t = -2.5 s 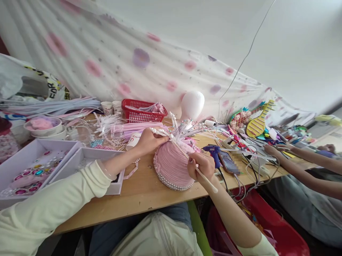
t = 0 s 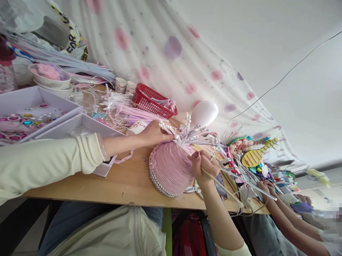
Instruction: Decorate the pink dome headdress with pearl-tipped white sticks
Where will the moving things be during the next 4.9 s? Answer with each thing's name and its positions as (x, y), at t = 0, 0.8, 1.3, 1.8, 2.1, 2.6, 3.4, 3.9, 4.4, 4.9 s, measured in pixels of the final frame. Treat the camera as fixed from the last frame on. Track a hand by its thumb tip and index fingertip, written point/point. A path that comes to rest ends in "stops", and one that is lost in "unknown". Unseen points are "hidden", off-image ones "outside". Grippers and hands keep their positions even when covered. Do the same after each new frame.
thin wooden stick with white tip: (219, 184) (210, 169) (216, 160) (213, 161) (213, 161) (212, 161) (214, 163) (213, 164) (219, 162) (218, 160)
bunch of pearl-tipped white sticks: (170, 131) (167, 133) (179, 128) (171, 133) (170, 133) (179, 130) (186, 126) (187, 130) (185, 126) (186, 127)
left hand: (175, 137)/(177, 137) (178, 141)/(175, 136) (180, 136)/(178, 135) (178, 137)/(175, 136) (176, 137)/(173, 135) (180, 137)/(177, 135) (184, 135)/(181, 131) (181, 137)/(181, 136) (180, 136)/(181, 135) (179, 136)/(181, 135)
right hand: (194, 154)/(190, 164) (198, 149)/(191, 161) (204, 143)/(197, 154) (200, 145)/(197, 157) (202, 145)/(198, 158) (201, 146)/(198, 158) (202, 146)/(197, 157) (199, 145)/(197, 158) (204, 143)/(193, 152) (199, 140)/(194, 152)

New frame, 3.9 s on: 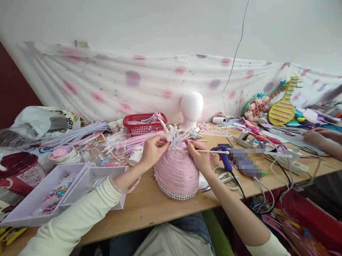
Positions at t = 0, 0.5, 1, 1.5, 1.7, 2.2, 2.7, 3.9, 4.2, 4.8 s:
thin wooden stick with white tip: (208, 151) (207, 148) (202, 147) (198, 150) (200, 150) (197, 156) (196, 156) (216, 153) (219, 155) (218, 156)
bunch of pearl-tipped white sticks: (170, 135) (165, 133) (167, 133) (167, 132) (168, 133) (167, 133) (166, 132) (159, 137) (157, 139) (155, 141)
left hand: (168, 144)/(168, 143) (167, 143)/(167, 142) (167, 143)/(168, 142) (167, 143)/(169, 141) (167, 142)/(169, 140) (167, 142)/(169, 140) (168, 142)/(169, 141) (164, 140)/(163, 143) (163, 140)/(159, 145) (165, 152)/(169, 148)
right hand: (187, 142)/(192, 154) (187, 138)/(186, 151) (184, 138)/(187, 150) (187, 138)/(188, 149) (186, 138)/(188, 150) (189, 140)/(189, 154) (193, 139)/(192, 155) (205, 140)/(194, 150) (209, 143)/(197, 153) (209, 144)/(198, 153)

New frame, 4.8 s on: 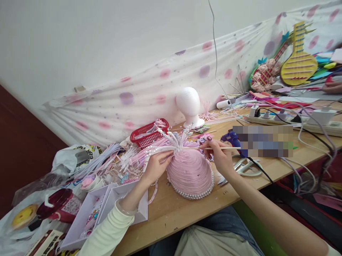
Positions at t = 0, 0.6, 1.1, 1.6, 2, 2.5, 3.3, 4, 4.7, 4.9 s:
thin wooden stick with white tip: (216, 148) (215, 149) (216, 149) (247, 167) (250, 173) (218, 162) (213, 163) stops
left hand: (171, 157)/(175, 152) (176, 159)/(179, 151) (176, 164)/(178, 151) (183, 170)/(178, 162) (198, 163)/(183, 153) (199, 164)/(181, 156) (195, 165)/(179, 156) stops
right hand: (208, 138)/(201, 149) (210, 141)/(206, 146) (211, 141)/(208, 146) (242, 157)/(231, 155) (236, 162)/(232, 160) (217, 156)/(207, 150) (281, 148)/(277, 139) (282, 139)/(276, 132) (281, 140)/(274, 135) (280, 141)/(273, 136)

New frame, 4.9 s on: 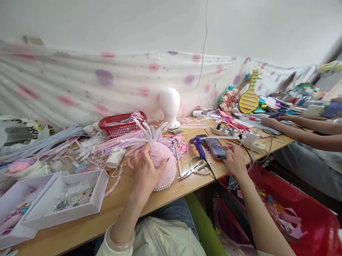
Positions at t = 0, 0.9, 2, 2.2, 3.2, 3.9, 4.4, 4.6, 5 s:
left hand: (162, 160)/(151, 150) (155, 158)/(146, 148) (154, 157)/(146, 149) (155, 157)/(146, 149) (154, 158)/(141, 153) (136, 166)/(137, 158) unknown
right hand: (227, 149)/(224, 145) (228, 150)/(223, 148) (235, 154)/(243, 143) unknown

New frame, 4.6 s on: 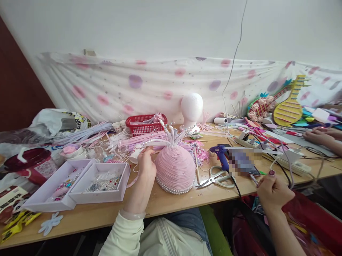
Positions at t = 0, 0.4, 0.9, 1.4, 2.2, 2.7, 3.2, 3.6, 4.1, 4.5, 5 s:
bunch of pearl-tipped white sticks: (155, 143) (157, 136) (164, 131) (158, 134) (153, 144) (160, 137) (171, 135) (177, 133) (172, 135) (170, 135) (174, 131)
left hand: (154, 150)/(151, 146) (164, 143)/(164, 141) (165, 142)/(168, 140) (164, 142)/(164, 144) (164, 144)/(163, 143) (165, 142)/(165, 145) (169, 140)/(168, 141) (172, 139)/(171, 141) (168, 140)/(168, 140) stops

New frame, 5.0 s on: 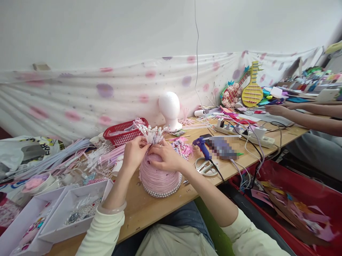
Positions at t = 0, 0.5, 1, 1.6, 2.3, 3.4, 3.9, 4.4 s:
bunch of pearl-tipped white sticks: (151, 134) (145, 138) (141, 143) (137, 146) (135, 148) (133, 146) (132, 148) (133, 150)
left hand: (148, 145)/(147, 143) (147, 147)/(141, 147) (145, 152)/(146, 150) (144, 161)/(147, 157) (142, 150)/(139, 149) (137, 151)/(134, 148) (135, 150)/(130, 147) (130, 155)/(131, 145)
right hand: (150, 162)/(148, 158) (150, 162)/(148, 158) (155, 162)/(148, 157) (161, 162)/(153, 155) (161, 162)/(154, 155) (166, 160)/(159, 156) stops

